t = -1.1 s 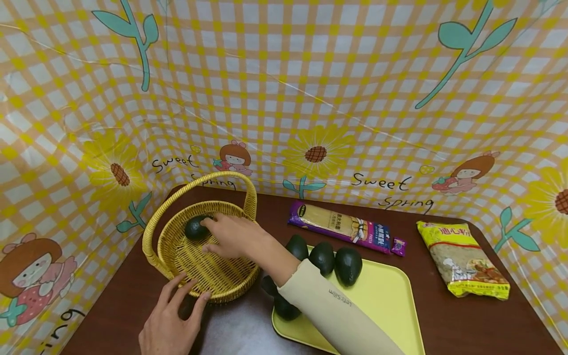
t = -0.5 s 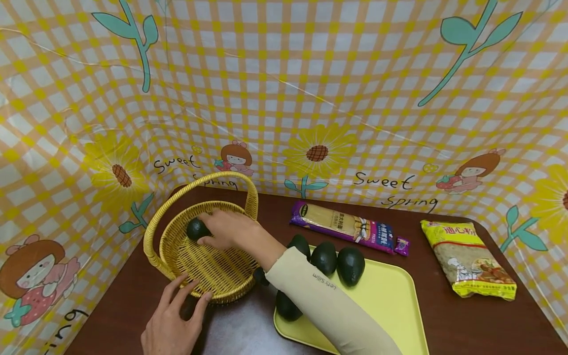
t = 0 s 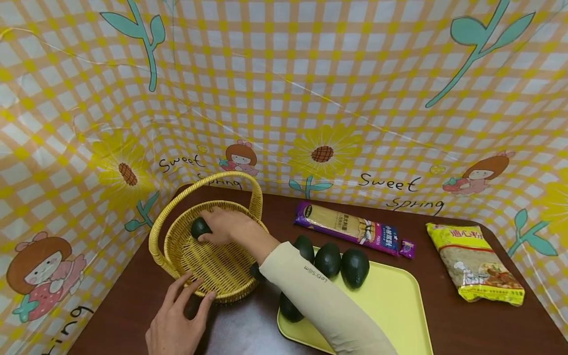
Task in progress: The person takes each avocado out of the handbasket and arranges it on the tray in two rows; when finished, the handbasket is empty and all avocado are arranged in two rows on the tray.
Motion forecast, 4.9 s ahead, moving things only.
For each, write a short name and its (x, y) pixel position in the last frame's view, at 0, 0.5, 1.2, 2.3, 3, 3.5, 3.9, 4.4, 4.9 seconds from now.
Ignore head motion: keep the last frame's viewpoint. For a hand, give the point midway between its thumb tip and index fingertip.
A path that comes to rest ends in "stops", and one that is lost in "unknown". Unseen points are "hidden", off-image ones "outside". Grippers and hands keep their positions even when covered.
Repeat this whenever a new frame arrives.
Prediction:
dark green avocado: (202, 229) (202, 228) (206, 231) (217, 240) (217, 235) (219, 233) (225, 236) (230, 243) (238, 252)
right hand: (216, 226) (217, 223) (214, 231) (227, 238) (227, 235) (229, 235) (234, 238) (238, 244) (245, 251)

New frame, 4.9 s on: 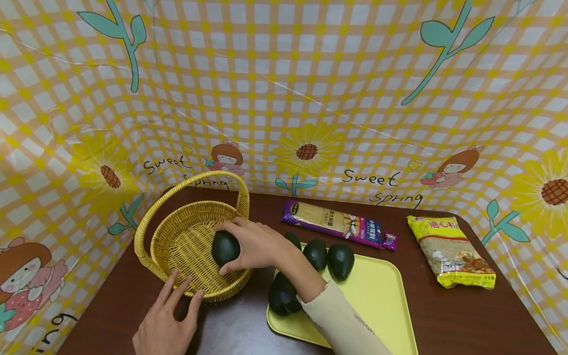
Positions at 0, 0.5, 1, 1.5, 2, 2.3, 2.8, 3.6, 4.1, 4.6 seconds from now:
dark green avocado: (225, 249) (235, 254) (241, 261) (249, 269) (261, 273) (267, 276) (287, 277) (310, 282) (326, 281) (338, 287)
right hand: (233, 249) (241, 254) (247, 259) (254, 266) (265, 270) (272, 272) (293, 275) (317, 279) (331, 279) (345, 283)

